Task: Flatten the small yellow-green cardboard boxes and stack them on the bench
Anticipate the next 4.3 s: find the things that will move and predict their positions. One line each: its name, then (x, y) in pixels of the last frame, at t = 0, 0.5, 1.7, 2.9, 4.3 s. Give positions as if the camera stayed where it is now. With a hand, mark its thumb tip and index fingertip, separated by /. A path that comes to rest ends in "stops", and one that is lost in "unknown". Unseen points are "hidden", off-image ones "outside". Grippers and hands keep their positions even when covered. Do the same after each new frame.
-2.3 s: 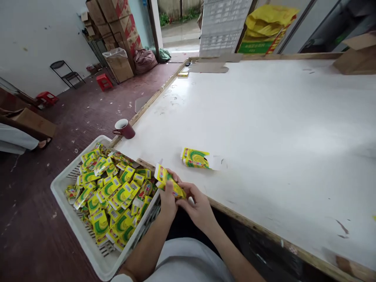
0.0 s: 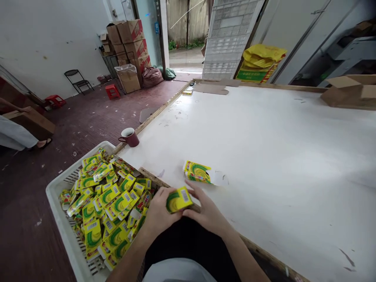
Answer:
yellow-green cardboard box: (199, 172) (200, 172) (185, 206) (189, 212) hidden
yellow-green cardboard box: hidden hidden (197, 172) (197, 172) (173, 197)
left hand: (179, 208)/(175, 190) (164, 199)/(157, 185) (194, 225)/(190, 193) (194, 225)/(193, 200) (174, 188)/(177, 187)
right hand: (186, 205)/(185, 181) (204, 183)/(207, 174) (196, 211)/(185, 204) (195, 221)/(185, 216) (175, 229)/(179, 204)

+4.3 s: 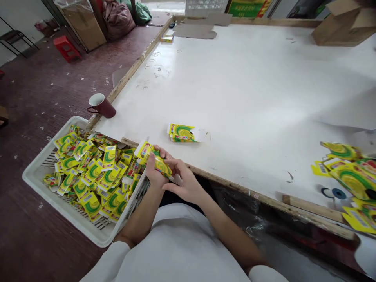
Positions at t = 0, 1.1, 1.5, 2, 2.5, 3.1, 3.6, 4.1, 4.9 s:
yellow-green cardboard box: (155, 161) (186, 171) (179, 167) (179, 161) hidden hidden hidden hidden hidden
yellow-green cardboard box: (183, 132) (183, 132) (183, 132) (183, 132) (183, 133) (162, 153) (166, 157) (170, 158) (183, 164)
left hand: (153, 152)/(158, 150) (182, 181)/(186, 161) (185, 176)/(176, 156) (180, 169)/(178, 155) (132, 160)/(115, 151) (144, 155)/(162, 148) (162, 160)/(162, 146) (166, 160)/(166, 153) (188, 176)/(179, 153)
right hand: (160, 186)/(163, 165) (183, 163)/(169, 153) (182, 167)/(171, 158) (184, 169)/(178, 162) (190, 142)/(190, 131) (166, 167)/(166, 157) (183, 159)/(176, 155) (177, 162)/(177, 160) (191, 158)/(188, 143)

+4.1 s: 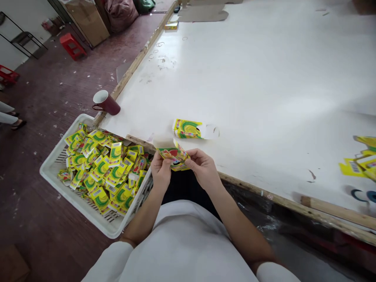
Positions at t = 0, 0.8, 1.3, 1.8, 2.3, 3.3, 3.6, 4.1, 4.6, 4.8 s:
yellow-green cardboard box: (174, 157) (188, 163) (180, 165) (183, 161) (177, 159) hidden hidden hidden hidden hidden
yellow-green cardboard box: (188, 128) (188, 128) (188, 128) (188, 128) (188, 128) (154, 160) (172, 155) (176, 156) (178, 163) (185, 160)
left hand: (169, 159)/(170, 150) (194, 174)/(184, 151) (189, 171)/(183, 151) (181, 171)/(180, 154) (176, 168)/(173, 151) (143, 151)/(156, 152) (150, 155)/(170, 146) (169, 154)/(174, 160) (187, 174)/(181, 152) (192, 172)/(179, 147)
right hand: (181, 161)/(181, 158) (196, 157)/(193, 140) (180, 172)/(177, 151) (192, 170)/(183, 163) (180, 163)/(178, 140) (164, 181)/(168, 170) (175, 166)/(176, 154) (180, 160)/(182, 162) (184, 167)/(190, 144) (191, 155)/(185, 141)

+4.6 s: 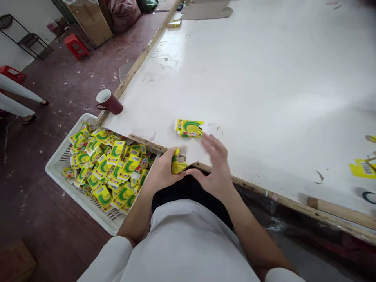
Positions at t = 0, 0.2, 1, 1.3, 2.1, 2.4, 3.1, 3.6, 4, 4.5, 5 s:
yellow-green cardboard box: (179, 161) (186, 158) (180, 160) (181, 160) hidden hidden hidden hidden hidden hidden hidden
yellow-green cardboard box: (190, 128) (190, 128) (190, 128) (190, 128) (165, 154) (161, 154) (180, 166) (181, 161) (183, 155) (183, 160) (174, 158)
left hand: (188, 172)/(182, 150) (193, 169)/(181, 145) (182, 168)/(176, 152) (183, 168)/(180, 152) (165, 149)/(172, 142) (151, 150)/(166, 145) (190, 178)/(185, 150) (183, 168)/(177, 158) (183, 165)/(176, 150) (183, 167)/(182, 152) (176, 165)/(173, 149)
right hand: (185, 165)/(192, 142) (193, 153)/(187, 138) (188, 167)/(179, 162) (185, 168)/(178, 164) (175, 171)/(174, 158) (167, 174)/(169, 159) (186, 166)/(178, 159) (177, 166)/(176, 146) (187, 158)/(183, 144) (186, 159)/(182, 160) (173, 155)/(171, 153)

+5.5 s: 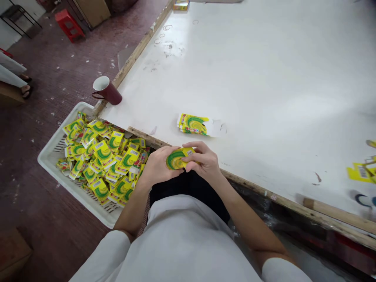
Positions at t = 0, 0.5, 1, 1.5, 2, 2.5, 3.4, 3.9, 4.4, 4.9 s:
yellow-green cardboard box: (180, 158) (141, 146) hidden hidden hidden hidden hidden hidden hidden hidden
yellow-green cardboard box: (194, 124) (194, 124) (173, 145) (181, 146) (181, 148) (185, 156) (187, 155) (188, 157) hidden hidden
yellow-green cardboard box: hidden hidden (195, 124) (195, 124) (195, 124) (195, 124) (195, 124) (195, 124) (193, 125) (161, 153)
left hand: (182, 169)/(181, 149) (148, 153)/(135, 139) (167, 151)/(172, 136) (158, 150)/(179, 136) (177, 144)/(177, 143) (190, 176)/(183, 141) (190, 164)/(186, 145) (186, 168)/(185, 149) (125, 150)/(97, 145) (157, 143)/(167, 141)
right hand: (184, 168)/(181, 163) (185, 141)/(190, 125) (184, 156)/(187, 142) (184, 159)/(186, 150) (185, 154)/(188, 156) (194, 161)/(184, 160) (193, 157)/(186, 139) (194, 166)/(186, 158) (202, 133)/(202, 121) (171, 181)/(172, 160)

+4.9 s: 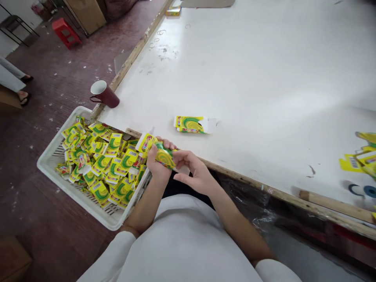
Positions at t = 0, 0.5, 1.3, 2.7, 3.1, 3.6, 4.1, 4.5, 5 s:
yellow-green cardboard box: (159, 151) (180, 148) (178, 147) (186, 153) (184, 154) hidden hidden hidden hidden
yellow-green cardboard box: (191, 125) (191, 125) (191, 125) (191, 125) (191, 125) (191, 125) (162, 148) (179, 150) (187, 154)
left hand: (155, 142)/(164, 141) (174, 146)/(174, 142) (171, 146)/(173, 146) (186, 164)/(178, 144) (184, 163)/(182, 148) (111, 154)/(87, 150) (151, 141)/(169, 135) (170, 144)/(172, 144) (191, 166)/(184, 143)
right hand: (169, 179)/(169, 158) (184, 157)/(187, 150) (182, 155)/(186, 157) (192, 158)/(183, 145) (187, 162)/(182, 158) (199, 132)/(199, 123) (169, 175)/(172, 157) (182, 154)/(185, 152) (192, 159)/(206, 129)

